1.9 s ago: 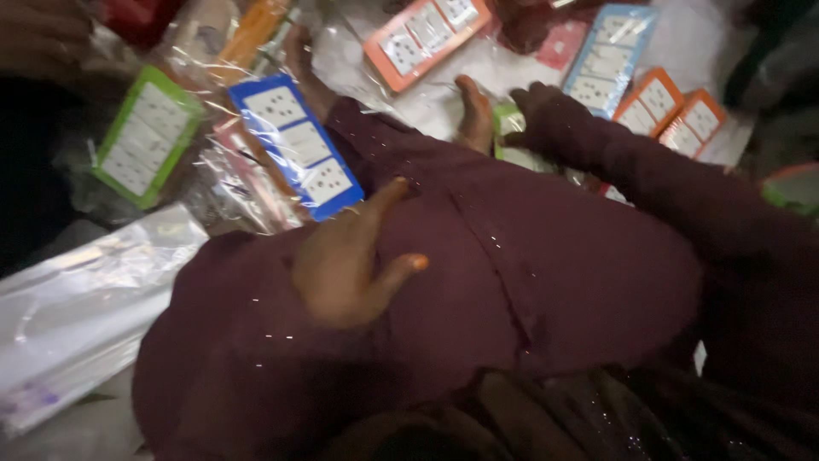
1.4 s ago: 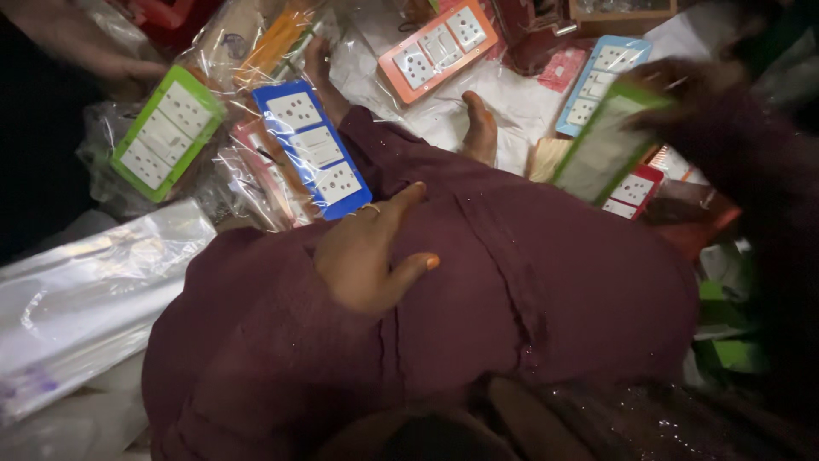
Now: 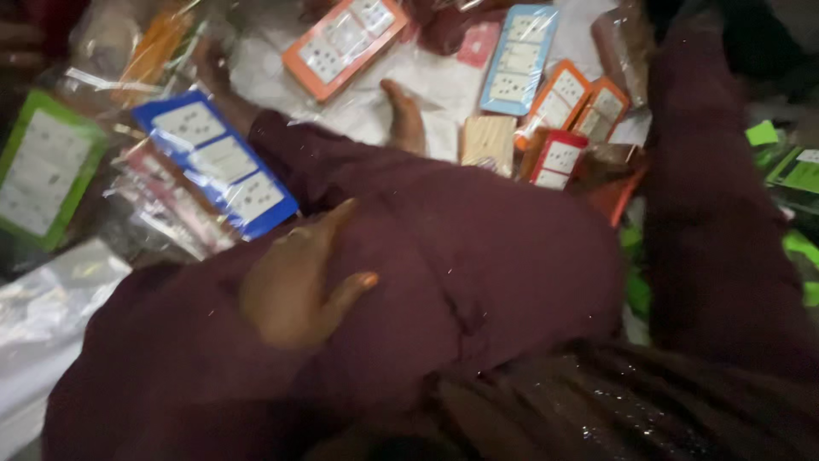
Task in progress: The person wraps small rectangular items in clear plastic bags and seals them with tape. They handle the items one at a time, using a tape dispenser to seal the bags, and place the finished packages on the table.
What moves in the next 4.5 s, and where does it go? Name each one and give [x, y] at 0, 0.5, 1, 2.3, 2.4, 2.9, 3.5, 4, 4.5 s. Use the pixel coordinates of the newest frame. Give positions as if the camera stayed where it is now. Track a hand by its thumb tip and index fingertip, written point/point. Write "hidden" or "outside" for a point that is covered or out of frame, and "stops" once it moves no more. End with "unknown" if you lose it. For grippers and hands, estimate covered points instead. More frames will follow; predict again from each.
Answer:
blue socket board in clear plastic bag: [215, 164] [215, 164] [215, 164] [215, 164] [215, 164] [215, 164] [215, 164] [234, 120] [321, 105]
green socket board in clear plastic bag: [624, 56] [613, 33] [605, 25] hidden hidden hidden hidden hidden hidden
left hand: [369, 281]/[345, 204] [329, 277]/[296, 205] [372, 263]/[340, 193] [377, 260]/[365, 178] [390, 253]/[374, 172] outside [180, 108]/[143, 69] [291, 109]/outside [328, 46]/outside
right hand: [616, 71]/[628, 53] [602, 20]/[616, 12] [612, 35]/outside [740, 281]/[787, 255] [645, 206]/[678, 167] [273, 114]/[260, 67] [177, 123]/[188, 99] [222, 87]/[257, 70] outside

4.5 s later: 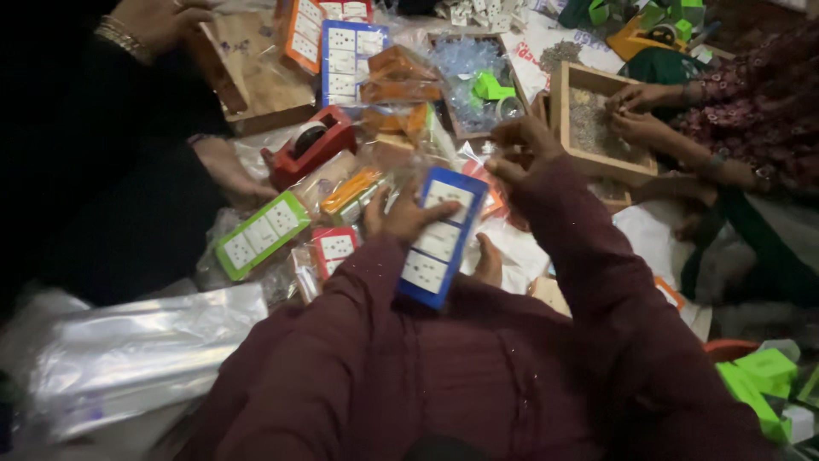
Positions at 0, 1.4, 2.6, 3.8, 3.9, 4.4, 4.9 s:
blue socket board in clear plastic bag: [439, 237] [462, 197] [465, 195] [452, 199] [453, 196] [466, 197] [463, 187]
left hand: [454, 206]/[436, 179] [446, 221]/[446, 167] [415, 210]/[406, 181] [420, 204]/[416, 172] [445, 204]/[438, 171] [442, 190]/[455, 172] [452, 201]/[462, 162]
right hand: [491, 166]/[499, 141] [526, 192]/[526, 181] [516, 177]/[514, 167] [517, 158]/[506, 162] [506, 152]/[498, 160] [510, 159]/[511, 160] [459, 201]/[464, 192]

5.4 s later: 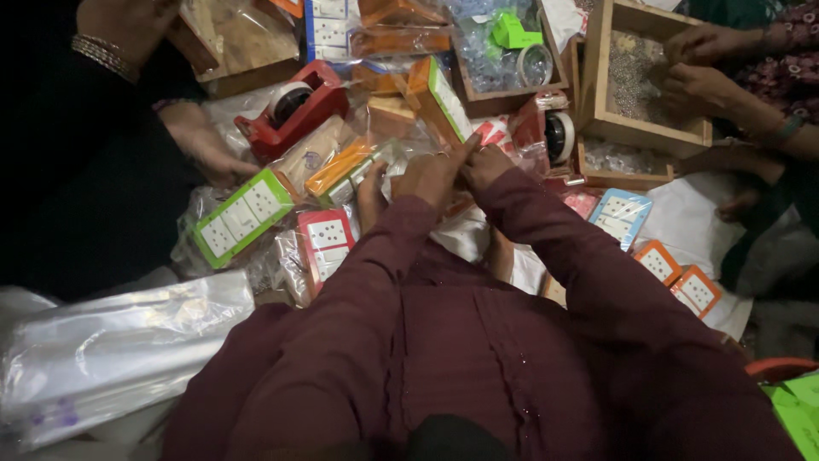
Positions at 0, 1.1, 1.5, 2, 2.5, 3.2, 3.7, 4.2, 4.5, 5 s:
blue socket board in clear plastic bag: [462, 177] [474, 176] [475, 179] [479, 171] [476, 172] [469, 169] [472, 166] [480, 161] stops
left hand: [456, 185]/[477, 130] [460, 184]/[484, 138] [465, 188]/[490, 136] [476, 172]/[490, 131] [466, 167]/[498, 136] [434, 182]/[454, 146] [443, 168]/[456, 127] [462, 175]/[467, 128] [469, 186]/[489, 131] [453, 172]/[482, 124]
right hand: [457, 178]/[456, 169] [480, 173]/[477, 160] [487, 174]/[485, 165] [497, 171]/[494, 154] [480, 183]/[486, 178] [480, 188]/[472, 178] [476, 194]/[473, 183] [473, 192]/[469, 180] [475, 192]/[469, 179] [593, 177]/[605, 171]

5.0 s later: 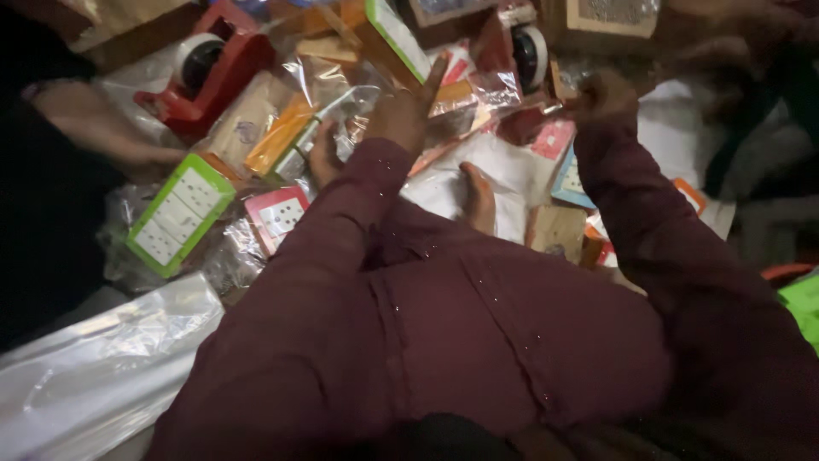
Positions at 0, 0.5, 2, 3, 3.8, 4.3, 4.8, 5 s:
blue socket board in clear plastic bag: [450, 100] [444, 104] [446, 89] [444, 86] [453, 94] [438, 95] [448, 83] [445, 80]
left hand: [416, 116]/[439, 54] [405, 119]/[430, 64] [431, 123]/[424, 51] [423, 117]/[425, 57] [429, 124]/[428, 63] [404, 141]/[404, 76] [417, 129]/[420, 70] [412, 120]/[424, 70]
right hand: [568, 98]/[581, 89] [546, 107]/[539, 99] [497, 109]/[496, 99] [451, 119]/[474, 117] [487, 123]/[461, 84] [486, 122]/[468, 81] [558, 118]/[551, 110] [551, 111]/[543, 102]

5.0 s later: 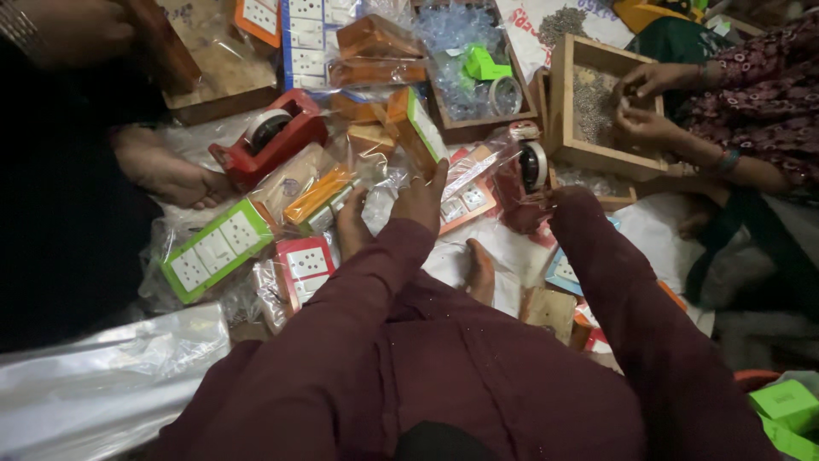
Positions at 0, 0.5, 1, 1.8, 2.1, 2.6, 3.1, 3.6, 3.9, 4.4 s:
blue socket board in clear plastic bag: [461, 170] [468, 171] [468, 174] [457, 171] [448, 169] [450, 197] [463, 168] [470, 158] [463, 176] [466, 177]
left hand: [428, 198]/[444, 160] [434, 197]/[451, 161] [431, 193]/[453, 152] [430, 206]/[424, 138] [410, 188]/[423, 131] [417, 215]/[427, 153] [428, 209]/[428, 145] [457, 200]/[432, 131] [457, 204]/[446, 132] [455, 202]/[453, 139]
right hand: [548, 208]/[542, 199] [555, 223]/[558, 209] [509, 218]/[503, 213] [436, 200]/[440, 213] [439, 215]/[455, 212] [494, 172]/[499, 179] [498, 149]/[502, 128] [465, 169]/[489, 141] [465, 174]/[472, 170] [467, 171]/[466, 179]

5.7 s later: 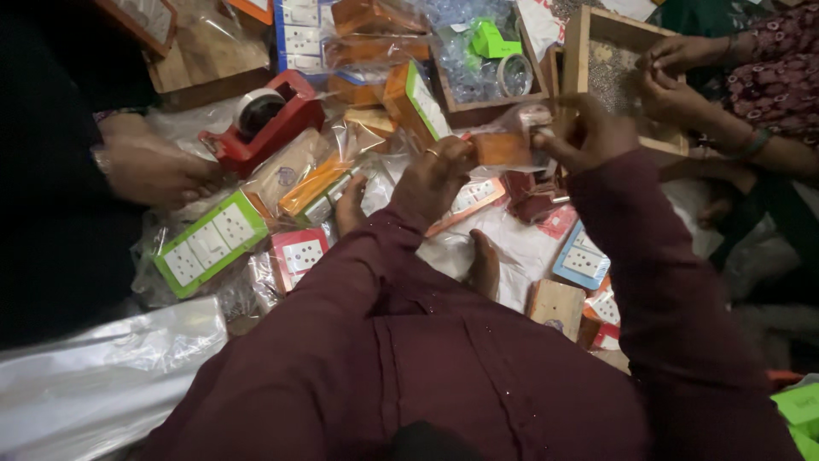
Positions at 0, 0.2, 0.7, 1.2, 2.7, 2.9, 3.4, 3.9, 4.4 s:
blue socket board in clear plastic bag: [496, 150] [494, 145] [495, 159] [476, 151] [461, 159] [461, 165] [451, 169] [440, 162] [455, 165]
left hand: [466, 177]/[467, 142] [460, 174]/[466, 149] [485, 181]/[480, 150] [492, 165]/[475, 129] [462, 181]/[453, 167] [459, 181]/[454, 174] [448, 166]/[414, 99] [449, 175]/[442, 118] [452, 174]/[461, 136]
right hand: [547, 137]/[562, 105] [547, 135]/[550, 106] [530, 131]/[535, 137] [498, 151]/[509, 149] [474, 182]/[472, 170] [477, 177]/[480, 146] [468, 162]/[464, 155] [456, 167]/[453, 159] [566, 163]/[562, 153]

